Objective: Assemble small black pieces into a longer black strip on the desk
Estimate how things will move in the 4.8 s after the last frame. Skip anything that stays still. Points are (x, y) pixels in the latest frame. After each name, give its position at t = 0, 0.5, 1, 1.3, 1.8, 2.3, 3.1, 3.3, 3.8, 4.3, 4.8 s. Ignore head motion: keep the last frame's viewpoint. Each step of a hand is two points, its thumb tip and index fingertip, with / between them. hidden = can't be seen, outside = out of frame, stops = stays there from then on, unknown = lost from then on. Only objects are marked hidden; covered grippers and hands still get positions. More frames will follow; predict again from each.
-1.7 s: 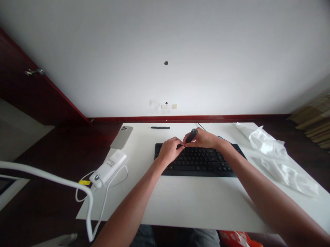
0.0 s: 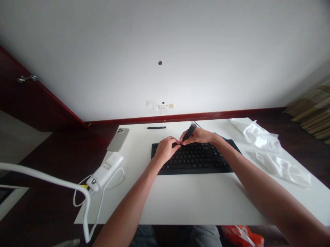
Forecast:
black keycap puller tool: (189, 132) (184, 133) (187, 140) (186, 140) (188, 130) (191, 130) (202, 133) stops
small black keycap: (175, 144) (176, 145) (176, 145) (176, 145) (176, 143) (166, 137) (167, 127) stops
left hand: (180, 146)/(180, 145) (183, 147)/(179, 144) (183, 147)/(181, 145) (181, 146)/(181, 145) (181, 144)/(181, 143) (169, 138)/(170, 137) (171, 129)/(171, 129) (170, 128)/(171, 128) stops
right hand: (185, 146)/(180, 142) (181, 145)/(179, 143) (184, 147)/(181, 147) (184, 146)/(181, 147) (185, 140)/(182, 138) (184, 136)/(184, 134) (193, 137)/(192, 136) stops

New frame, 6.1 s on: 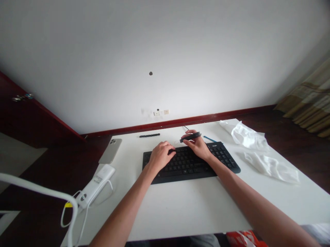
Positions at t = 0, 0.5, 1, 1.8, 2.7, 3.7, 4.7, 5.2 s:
black keycap puller tool: (191, 137) (190, 139) (189, 145) (183, 142) (186, 135) (189, 135) stops
small black keycap: hidden hidden (174, 149) (173, 149) (173, 150) (159, 134) stops
left hand: (175, 152)/(175, 150) (174, 151)/(175, 152) (174, 151)/(175, 150) (174, 151)/(176, 149) (174, 152)/(175, 151) (160, 137)/(161, 136) stops
right hand: (184, 140)/(186, 134) (183, 144)/(184, 140) (182, 150)/(180, 148) (178, 149)/(177, 147) (179, 143)/(180, 140) (182, 141)/(182, 140) stops

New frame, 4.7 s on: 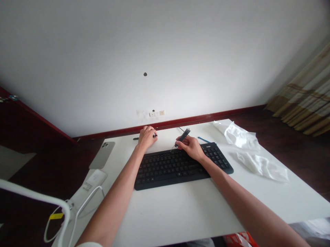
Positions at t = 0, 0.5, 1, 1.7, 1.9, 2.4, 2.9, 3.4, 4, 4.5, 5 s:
black keycap puller tool: (183, 137) (182, 136) (183, 137) (190, 133) (189, 134) (184, 140) (183, 143) (189, 148) (189, 148) (185, 142) (186, 137)
left hand: (155, 137)/(157, 136) (155, 137)/(156, 136) (156, 137)/(157, 135) (172, 153)/(173, 152) stops
right hand: (177, 142)/(177, 141) (176, 142)/(177, 141) (177, 142)/(177, 141) (182, 137)/(181, 136) (182, 140)/(180, 139) (179, 146)/(177, 145) (177, 150)/(176, 149) (178, 154)/(181, 151) (177, 154)/(180, 151) (174, 150)/(178, 146) (175, 147)/(179, 143)

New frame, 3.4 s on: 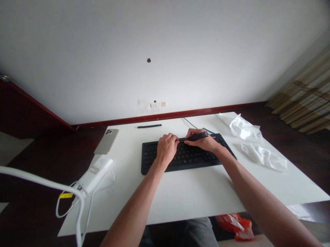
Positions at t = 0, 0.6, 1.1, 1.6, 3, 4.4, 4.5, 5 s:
black keycap puller tool: (197, 137) (197, 137) (192, 132) (193, 126) (189, 132) (184, 134) (184, 135) (190, 127)
right hand: (185, 142)/(188, 140) (185, 142)/(187, 140) (181, 139)/(184, 135) (182, 135)/(186, 132) (180, 141)/(179, 138) (183, 141)/(182, 138) (183, 142)/(182, 140) (187, 135)/(188, 132)

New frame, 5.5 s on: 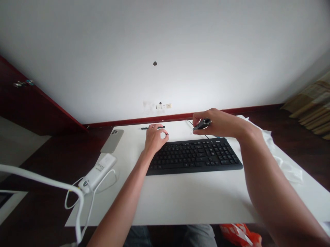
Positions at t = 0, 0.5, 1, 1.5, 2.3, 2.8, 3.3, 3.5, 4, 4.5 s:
black keycap puller tool: (202, 124) (202, 127) (202, 126) (202, 126) (202, 129) (197, 131) (201, 129) (206, 132) (205, 135) (203, 137)
small black keycap: (167, 134) (165, 127) stops
left hand: (166, 134)/(167, 135) (168, 129)/(169, 129) (166, 128)/(167, 127) (165, 127)/(166, 127) (179, 136)/(180, 135) (186, 144)/(186, 144) stops
right hand: (195, 133)/(196, 129) (194, 134)/(194, 131) (194, 133)/(194, 131) (195, 133)/(195, 130) (199, 135)/(196, 132) (197, 140)/(193, 137) (196, 137)/(194, 132) (199, 137)/(198, 134) (197, 140)/(196, 137) (195, 142)/(195, 140)

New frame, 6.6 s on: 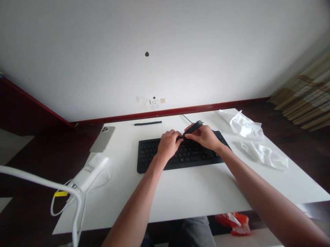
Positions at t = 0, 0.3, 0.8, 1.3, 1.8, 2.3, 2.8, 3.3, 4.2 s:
black keycap puller tool: (193, 128) (192, 127) (195, 124) (193, 137) (195, 134) (202, 125) stops
small black keycap: (179, 137) (179, 137) (179, 137) (178, 137) (178, 138) (178, 139) (181, 140) (180, 137) (165, 121)
left hand: (182, 140)/(182, 137) (181, 139)/(182, 136) (180, 139)/(182, 137) (179, 139)/(182, 138) (180, 140)/(182, 137) (179, 138)/(181, 138) (181, 139)/(183, 139) (177, 138)/(179, 137) (165, 122)/(166, 122)
right hand: (185, 136)/(186, 132) (185, 135)/(185, 130) (187, 132)/(187, 129) (186, 141)/(185, 138) (188, 139)/(188, 136) (191, 128)/(193, 127) stops

